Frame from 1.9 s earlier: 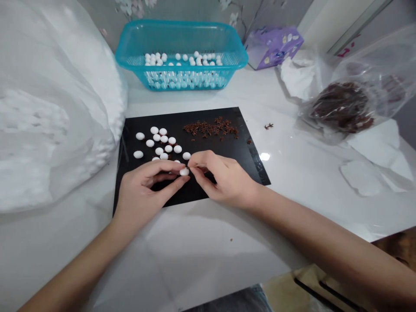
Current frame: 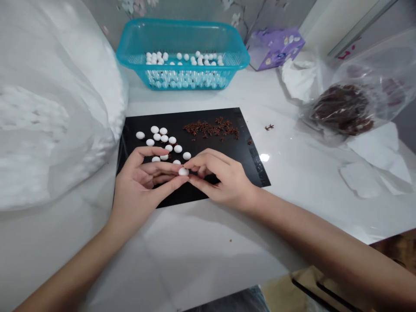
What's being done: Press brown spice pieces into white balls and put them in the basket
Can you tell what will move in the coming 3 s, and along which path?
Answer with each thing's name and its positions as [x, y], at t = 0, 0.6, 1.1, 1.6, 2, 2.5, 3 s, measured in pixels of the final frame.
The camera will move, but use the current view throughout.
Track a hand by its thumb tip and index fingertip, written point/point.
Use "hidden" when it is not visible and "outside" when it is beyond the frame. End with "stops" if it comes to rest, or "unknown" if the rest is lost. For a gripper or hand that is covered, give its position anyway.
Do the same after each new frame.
white ball: [183, 172] [184, 174] [164, 163] stops
white ball: hidden hidden [158, 167] [156, 164] [175, 173] [181, 172] [184, 174]
left hand: [186, 176]/[167, 160] [186, 179]/[173, 166] [160, 170]/[166, 157] [150, 169]/[154, 164] [169, 178]/[173, 165] [178, 179]/[180, 167] [176, 182]/[185, 175]
right hand: [193, 175]/[186, 173] [187, 183]/[189, 178] [214, 143]/[216, 135] [218, 138]/[219, 135] [187, 183]/[186, 166] [185, 177]/[181, 173] [184, 184]/[181, 176]

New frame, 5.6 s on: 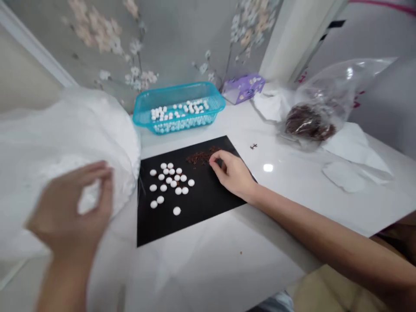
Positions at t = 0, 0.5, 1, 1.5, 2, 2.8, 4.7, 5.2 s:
white ball: hidden [206, 183] [196, 172] [195, 172] [194, 172] [192, 172] hidden hidden
right hand: [214, 162]/[211, 163] [199, 150]/[201, 154] [198, 165]/[198, 167] [199, 166]/[198, 169] [198, 169]/[197, 172] [194, 177]/[193, 172] [216, 157]/[211, 155] [216, 156]/[211, 154]

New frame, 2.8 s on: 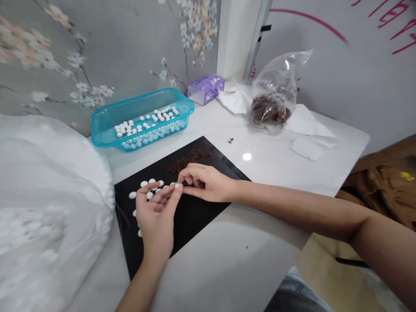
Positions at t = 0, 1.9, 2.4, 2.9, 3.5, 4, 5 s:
right hand: [183, 190]/[180, 185] [199, 162]/[194, 162] [199, 161]/[194, 160] [191, 161]/[194, 156] [185, 188]/[182, 182] [184, 187]/[188, 180] [183, 185]/[195, 177]

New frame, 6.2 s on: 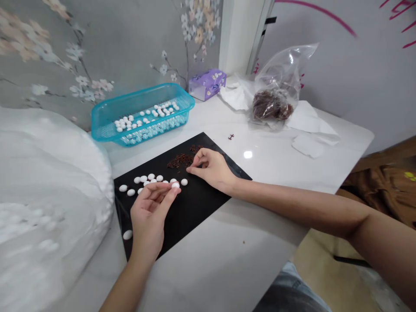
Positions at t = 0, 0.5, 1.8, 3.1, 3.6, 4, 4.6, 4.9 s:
left hand: [177, 189]/[169, 187] [177, 190]/[170, 189] [179, 192]/[168, 190] [179, 193]/[164, 196] [177, 191]/[162, 195] [179, 192]/[160, 200] [177, 191]/[160, 198] [177, 190]/[163, 203]
right hand: [187, 169]/[196, 165] [192, 172]/[190, 173] [185, 181]/[183, 184] [184, 186]/[180, 189] [182, 193]/[178, 185] [181, 193]/[184, 193] [178, 194]/[181, 181] [179, 190]/[183, 186]

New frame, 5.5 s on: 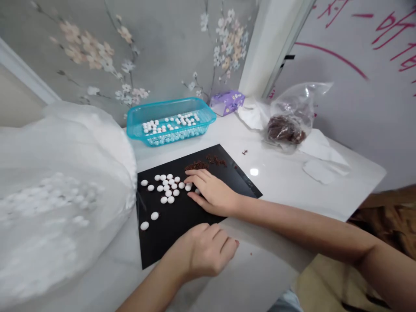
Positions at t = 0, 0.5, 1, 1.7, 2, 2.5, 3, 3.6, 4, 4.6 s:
large handful of white balls: [169, 186] [152, 193] [160, 154] hidden hidden hidden hidden hidden hidden hidden
small handful of white balls: hidden hidden [159, 201] [159, 201] [159, 201] [156, 189] hidden hidden hidden hidden
small handful of white balls: hidden hidden [145, 207] [145, 207] [145, 207] [145, 207] [145, 207] [142, 207] [143, 192] [157, 160]
left hand: [232, 239]/[221, 251] [227, 240]/[216, 253] [221, 239]/[213, 249] [219, 237]/[211, 247] [222, 240]/[213, 247] [220, 238]/[211, 247] stops
right hand: [189, 195]/[185, 183] [147, 203]/[148, 192] [143, 157]/[155, 156] [150, 124]/[159, 120] [176, 224]/[159, 190] [160, 184]/[169, 184] [142, 110]/[158, 117] [133, 237]/[133, 185] [129, 205]/[137, 193] [148, 163]/[150, 166]

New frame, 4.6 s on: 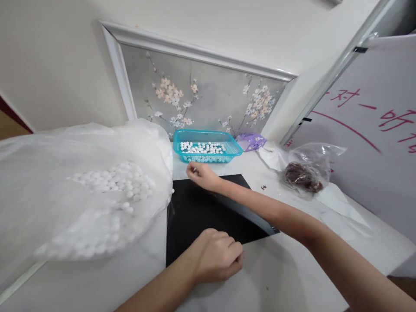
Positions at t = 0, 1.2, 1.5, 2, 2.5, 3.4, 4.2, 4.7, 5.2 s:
white ball: hidden hidden hidden hidden [207, 196] [211, 195] [212, 197] [212, 199] [215, 201]
left hand: [242, 251]/[232, 260] [242, 252]/[232, 260] [242, 255]/[232, 259] [239, 247]/[230, 256] [211, 195]/[213, 191] [212, 195]/[210, 191] [214, 199]/[212, 196] [215, 200]/[213, 197] [217, 205]/[216, 200]
right hand: [188, 171]/[188, 174] [186, 157]/[186, 155] [166, 153]/[171, 149] [139, 183]/[139, 181] [212, 199]/[209, 194] [217, 195]/[218, 199] [216, 197]/[219, 203] stops

